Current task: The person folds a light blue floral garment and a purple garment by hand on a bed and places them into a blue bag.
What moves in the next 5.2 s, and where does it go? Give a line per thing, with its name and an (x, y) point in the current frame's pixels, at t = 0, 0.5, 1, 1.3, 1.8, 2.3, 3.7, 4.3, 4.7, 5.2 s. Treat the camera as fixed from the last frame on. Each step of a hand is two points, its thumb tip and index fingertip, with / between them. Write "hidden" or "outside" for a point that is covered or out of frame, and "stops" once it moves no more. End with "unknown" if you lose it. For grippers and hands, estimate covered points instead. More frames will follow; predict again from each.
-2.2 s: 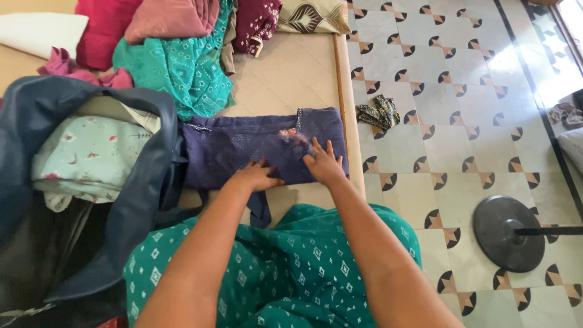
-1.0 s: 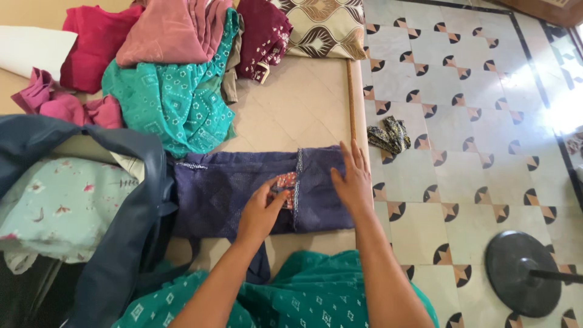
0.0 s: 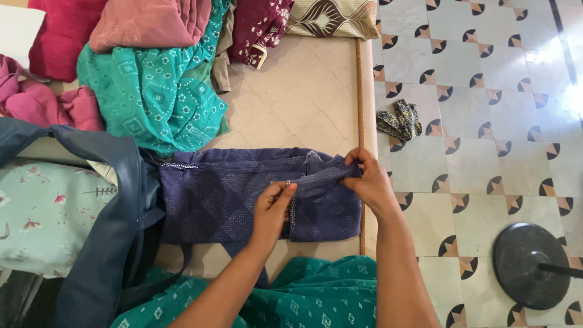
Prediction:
purple garment: (261, 195) (259, 196) (260, 195) (258, 192) (260, 194) (263, 195) (277, 195) (277, 197) (287, 196) (263, 188)
left hand: (293, 187)/(296, 190) (289, 185)/(285, 173) (284, 180)/(290, 180) (299, 198)/(296, 186) (292, 236)/(295, 223) (297, 236)/(295, 223) (303, 207)/(289, 182) (301, 231)/(286, 225) (294, 204)/(299, 199) (249, 175)/(242, 176)
right hand: (343, 184)/(344, 163) (349, 201)/(338, 197) (342, 180)/(338, 169) (306, 167)/(321, 139) (323, 164)/(328, 149) (330, 186)/(340, 161) (296, 180)/(309, 152) (322, 166)/(345, 152) (304, 194)/(319, 167) (267, 203)/(270, 173)

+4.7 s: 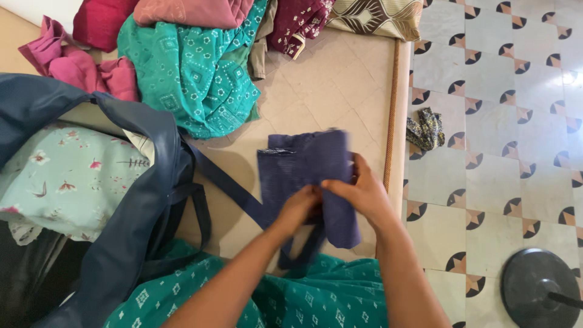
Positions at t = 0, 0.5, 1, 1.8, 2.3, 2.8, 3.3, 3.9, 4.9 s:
purple garment: (310, 185) (286, 175) (283, 168) (311, 209) (301, 176) stops
left hand: (316, 194)/(320, 190) (274, 160)/(265, 161) (277, 164)/(249, 151) (288, 222)/(298, 186) (275, 156)/(247, 128) (291, 170)/(278, 142) (311, 180)/(298, 147) (286, 169)/(280, 144) (309, 216)/(320, 162)
right hand: (329, 185)/(345, 160) (291, 189)/(296, 160) (280, 176)/(294, 147) (329, 215)/(317, 177) (278, 186)/(282, 154) (322, 162)/(341, 139) (329, 163)/(351, 143) (313, 166)/(323, 142) (301, 178)/(308, 147)

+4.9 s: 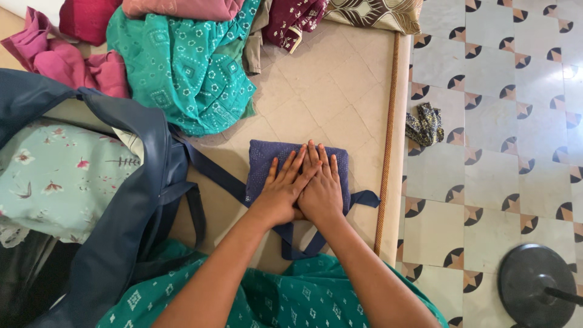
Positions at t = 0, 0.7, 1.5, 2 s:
purple garment: (298, 177) (297, 176) (307, 179) (285, 191)
left hand: (308, 216)/(320, 162) (309, 215)/(319, 161) (294, 179)/(244, 140) (250, 159)/(215, 140)
right hand: (300, 177)/(307, 146) (299, 175)/(307, 145) (331, 161)/(354, 151) (319, 202)/(323, 176)

